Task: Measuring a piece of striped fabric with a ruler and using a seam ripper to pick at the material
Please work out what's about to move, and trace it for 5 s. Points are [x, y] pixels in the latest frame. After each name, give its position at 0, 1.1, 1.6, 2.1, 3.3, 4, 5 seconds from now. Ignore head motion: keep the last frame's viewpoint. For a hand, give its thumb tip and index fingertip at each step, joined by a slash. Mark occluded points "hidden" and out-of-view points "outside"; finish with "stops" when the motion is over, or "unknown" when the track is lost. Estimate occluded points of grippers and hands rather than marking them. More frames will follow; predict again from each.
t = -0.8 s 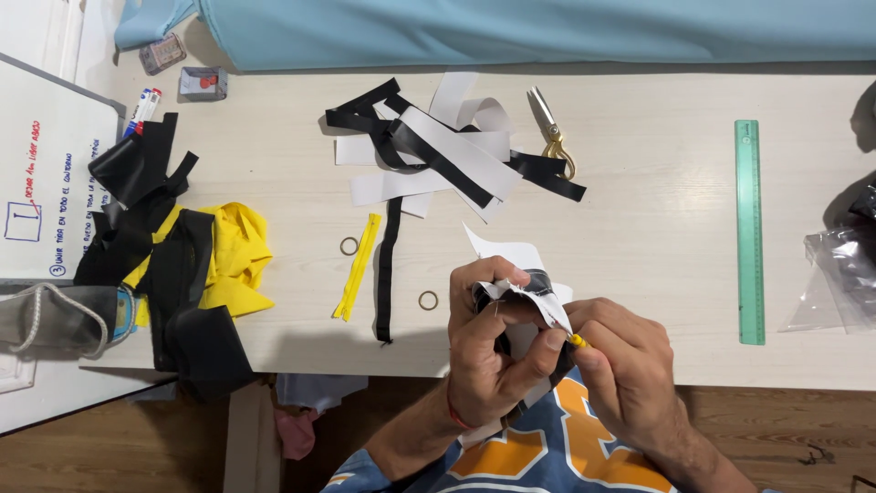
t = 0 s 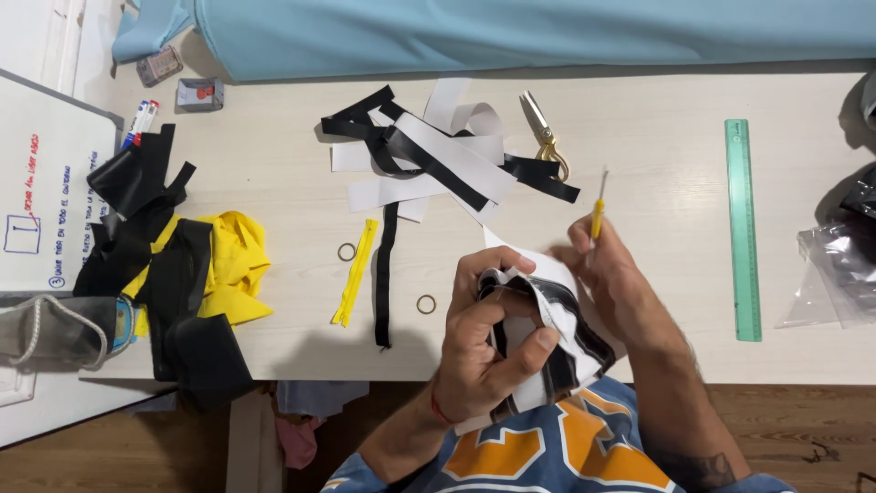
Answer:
white fabric piece with black stripes: [547, 326] [533, 320] [540, 312] [537, 313] [559, 312] [571, 302] [558, 312]
yellow-handled seam ripper: [598, 216] [642, 290] [587, 360] [587, 359] [626, 210] [716, 220] [632, 202]
left hand: [545, 328]/[546, 328] [519, 333]/[506, 324] [532, 334]/[524, 328] [535, 337]/[524, 334] [541, 333]/[541, 327] [527, 323]/[524, 316] [539, 336]/[538, 327]
right hand: [616, 269]/[582, 254] [635, 281]/[621, 309] [589, 361]/[596, 368] [588, 361]/[594, 373] [610, 307]/[607, 257] [607, 292]/[660, 212] [584, 274]/[590, 215]

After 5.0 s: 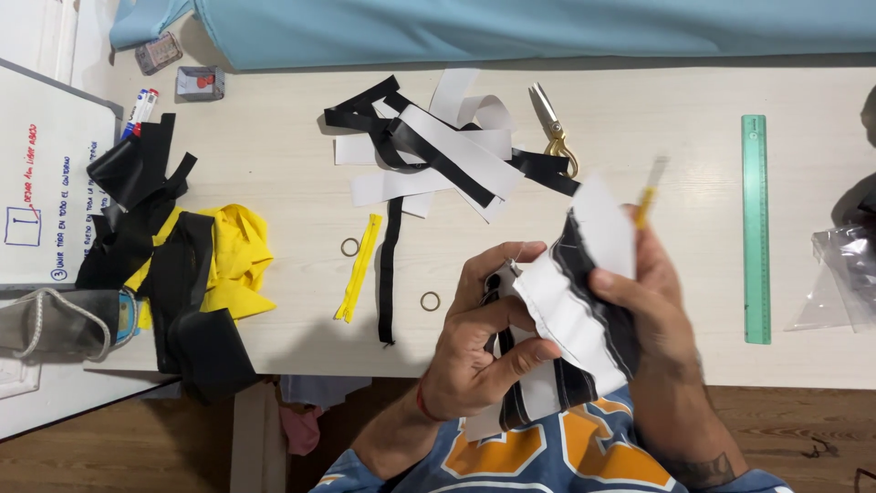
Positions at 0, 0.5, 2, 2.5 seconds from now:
white fabric piece with black stripes: [568, 318] [576, 308] [518, 273] [521, 280]
yellow-handled seam ripper: [646, 203] [786, 290] [663, 204] [684, 212]
left hand: [550, 345]/[547, 334] [504, 311]/[467, 343] [495, 279]/[470, 239] [485, 269]/[467, 254]
right hand: [594, 278]/[601, 215] [645, 385]/[759, 288] [574, 278]/[637, 247] [588, 284]/[657, 249]

